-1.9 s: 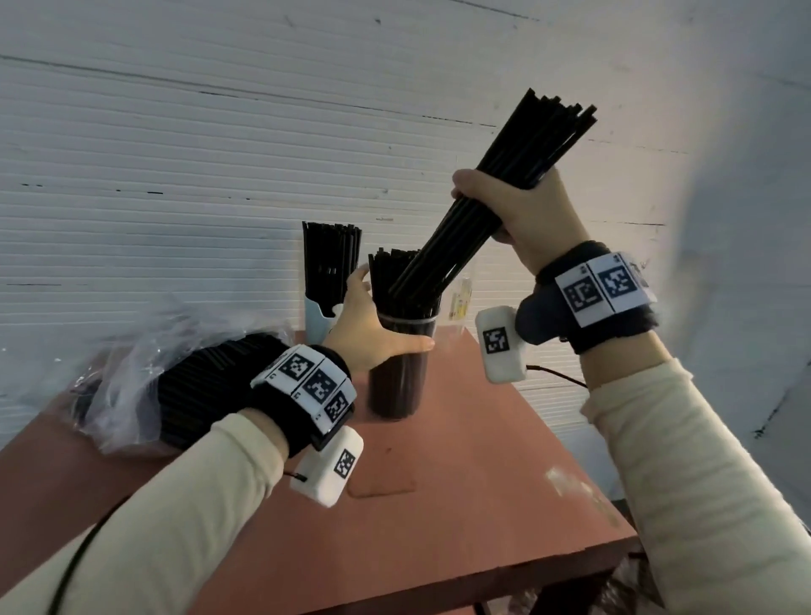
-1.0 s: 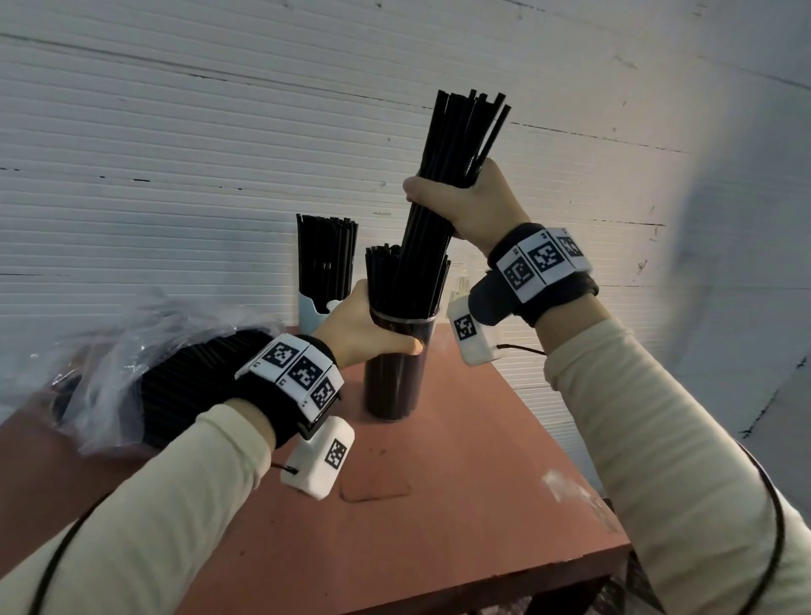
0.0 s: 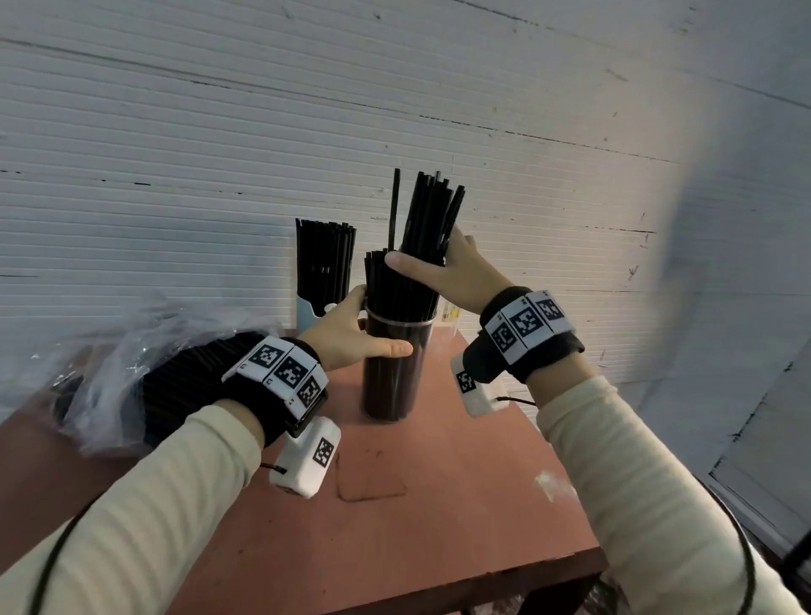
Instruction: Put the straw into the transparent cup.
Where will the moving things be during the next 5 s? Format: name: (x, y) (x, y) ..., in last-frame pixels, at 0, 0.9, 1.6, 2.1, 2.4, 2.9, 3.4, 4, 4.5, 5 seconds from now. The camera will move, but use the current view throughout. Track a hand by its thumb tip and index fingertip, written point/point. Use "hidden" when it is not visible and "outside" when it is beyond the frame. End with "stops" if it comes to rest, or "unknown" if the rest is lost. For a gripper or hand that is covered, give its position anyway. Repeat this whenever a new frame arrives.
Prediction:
bundle of black straws: (418, 266) (404, 303) stops
right hand: (383, 259)/(405, 255) (407, 256)/(402, 227) (419, 279)/(411, 262) (429, 230)/(420, 213) (425, 236)/(429, 205) (430, 266)/(430, 264) (428, 270)/(428, 273) (427, 259)/(418, 221) (425, 219)/(428, 212) (442, 220)/(440, 207)

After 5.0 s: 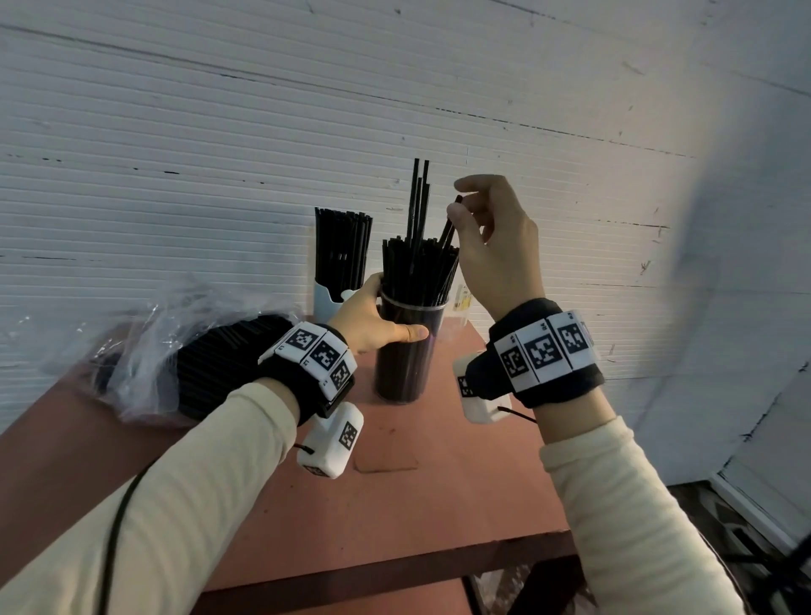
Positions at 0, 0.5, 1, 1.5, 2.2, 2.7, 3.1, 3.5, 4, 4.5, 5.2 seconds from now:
left hand: (425, 331)/(400, 280) (426, 330)/(394, 279) (426, 329)/(395, 279) (407, 329)/(390, 281) (410, 325)/(384, 283) stops
right hand: (458, 207)/(456, 195) (439, 244)/(442, 212) (435, 249)/(423, 250) (415, 192)/(409, 157) (434, 242)/(451, 214) (428, 269)/(427, 273) (424, 246)/(422, 217) (420, 256)/(414, 250) (429, 208)/(430, 197) (426, 216)/(429, 213) (421, 255)/(427, 258)

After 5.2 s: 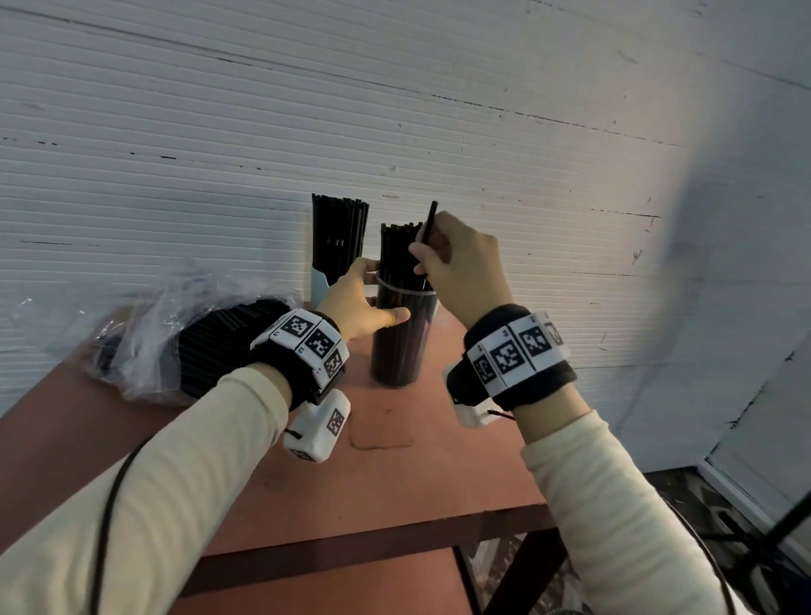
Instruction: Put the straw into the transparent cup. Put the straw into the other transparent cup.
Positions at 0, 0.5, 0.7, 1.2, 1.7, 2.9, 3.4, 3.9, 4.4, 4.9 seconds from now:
transparent plastic cup: (402, 335) (401, 334) (401, 335) (400, 335) (401, 335) (382, 280) (392, 276) (392, 276) (392, 276) hidden
clear plastic jar with yellow label: hidden hidden hidden hidden hidden (441, 262) (441, 262) (445, 279) (366, 308) (321, 318)
light blue cup of black straws: (333, 278) (333, 278) (333, 278) (333, 278) (333, 278) (339, 271) (341, 268) (345, 265) (293, 261) (293, 261)
bundle of black straws: (411, 275) (411, 275) (411, 275) (411, 275) (411, 275) (394, 242) (395, 239) (395, 239) (395, 239) hidden
left hand: (406, 312)/(380, 270) (407, 312)/(381, 271) (406, 312)/(380, 271) (406, 311)/(381, 270) (405, 313)/(384, 265) (351, 271)/(313, 245) (351, 269)/(316, 246) (355, 263)/(320, 241) (263, 277)/(269, 250) (160, 333)/(218, 314)
right hand: (417, 240)/(423, 243) (425, 217)/(422, 194) (423, 218)/(417, 212) (423, 223)/(420, 225) (406, 243)/(430, 205) (368, 255)/(409, 239) (424, 242)/(486, 223) (429, 262)/(475, 244) (363, 290)/(406, 264) (303, 266)/(330, 216)

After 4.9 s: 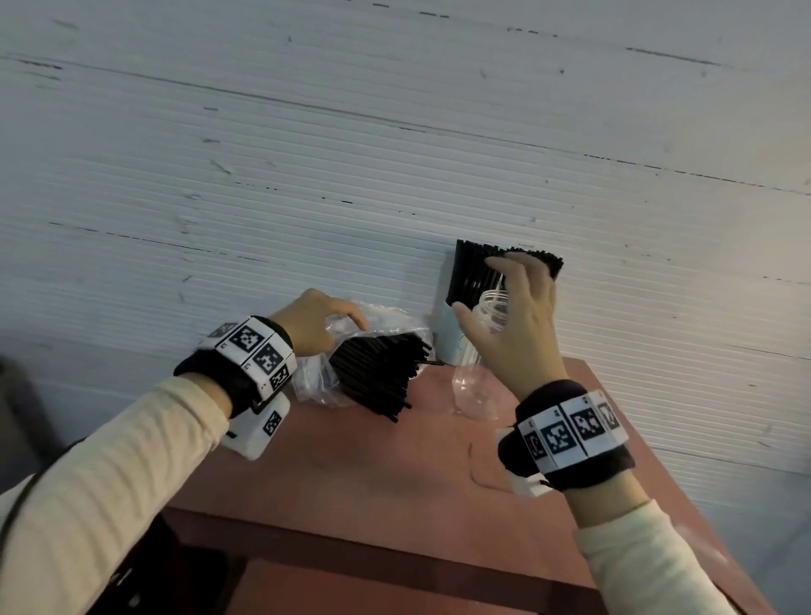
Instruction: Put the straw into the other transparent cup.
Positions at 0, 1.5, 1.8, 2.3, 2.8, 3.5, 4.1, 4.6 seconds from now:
clear plastic jar with yellow label: (482, 358) (482, 358) (482, 358) (482, 358) (482, 358) (495, 356) (504, 355) (501, 359)
bundle of black straws: hidden (361, 343) (400, 336) (476, 325) (461, 372) (493, 387) (596, 224) (504, 336)
left hand: (329, 343)/(375, 334) (331, 311)/(351, 286) (356, 323)/(365, 283) (475, 347)/(470, 337) (492, 406)/(487, 392) (520, 437)/(501, 443) (524, 344)/(476, 273) (517, 345)/(487, 288)
right hand: (458, 305)/(487, 265) (380, 353)/(357, 340) (415, 354)/(395, 337) (469, 334)/(452, 293) (451, 325)/(450, 295) (453, 389)/(451, 364) (567, 212)/(577, 218) (489, 302)/(516, 306)

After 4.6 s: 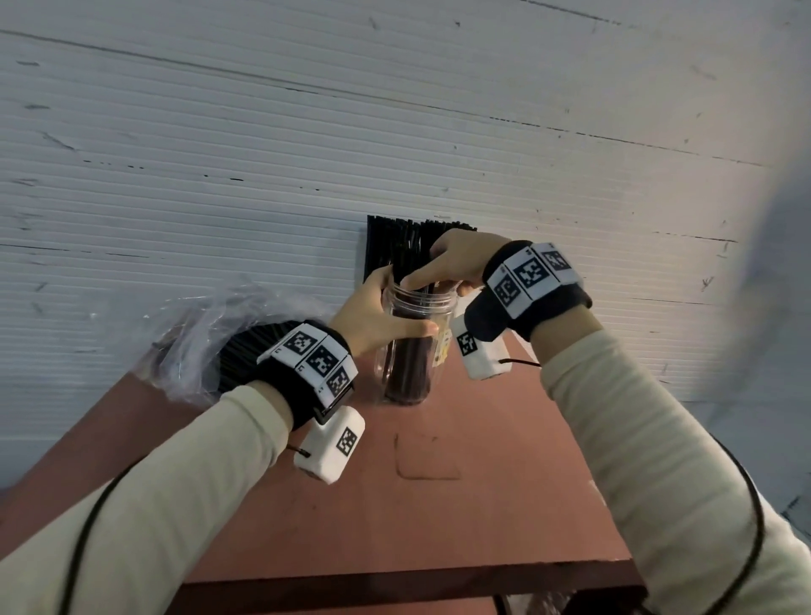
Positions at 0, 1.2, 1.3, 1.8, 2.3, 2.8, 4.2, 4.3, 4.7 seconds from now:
bundle of black straws: hidden (258, 347) (258, 347) (261, 345) (295, 335) (369, 333) (399, 365) (406, 379) (507, 242)
left hand: (434, 325)/(400, 266) (225, 331)/(238, 295) (223, 326)/(235, 288) (222, 325)/(236, 284) (240, 330)/(241, 271) (367, 356)/(366, 333) (446, 396)/(430, 411) (446, 415)/(438, 422) (468, 339)/(412, 258)
right hand: (400, 282)/(430, 283) (242, 365)/(257, 328) (243, 366)/(245, 337) (267, 360)/(242, 347) (325, 357)/(289, 344) (371, 365)/(332, 337) (368, 353)/(393, 303) (368, 386)/(381, 348) (486, 214)/(497, 222)

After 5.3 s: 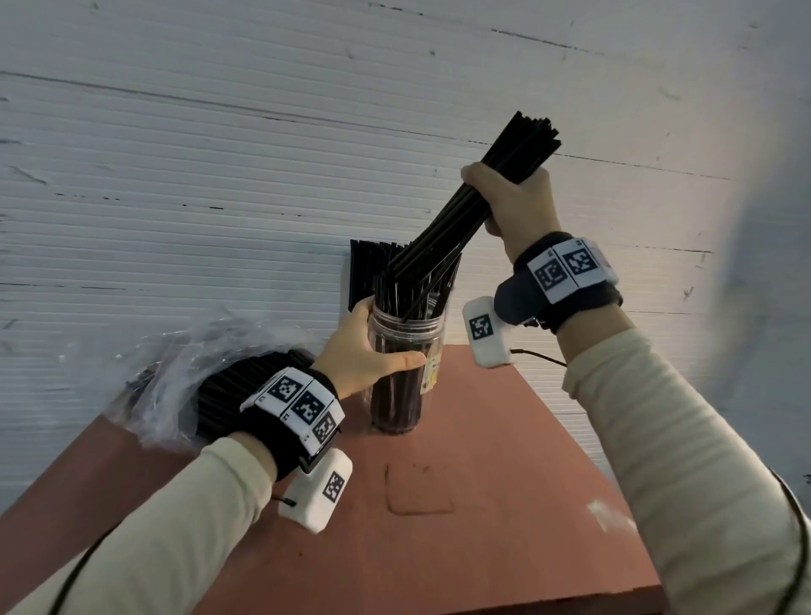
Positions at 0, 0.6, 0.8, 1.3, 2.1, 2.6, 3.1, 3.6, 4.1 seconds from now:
bundle of black straws: (471, 207) (442, 263) (421, 298) (404, 339) (407, 332) stops
bundle of black straws: hidden hidden hidden hidden hidden (234, 390) (238, 383) (262, 374) (325, 373)
left hand: (423, 355)/(384, 293) (421, 356)/(389, 296) (421, 356)/(388, 295) (425, 357)/(389, 296) (225, 352)/(232, 323) (196, 370)/(214, 326) (197, 374)/(212, 327) (205, 376)/(213, 317) (329, 413)/(334, 350)
right hand: (464, 175)/(483, 182) (420, 244)/(443, 249) (399, 286)/(413, 288) (391, 271)/(381, 263) (247, 388)/(242, 384) (227, 423)/(215, 380) (231, 403)/(212, 383) (273, 392)/(249, 384) (328, 397)/(298, 386)

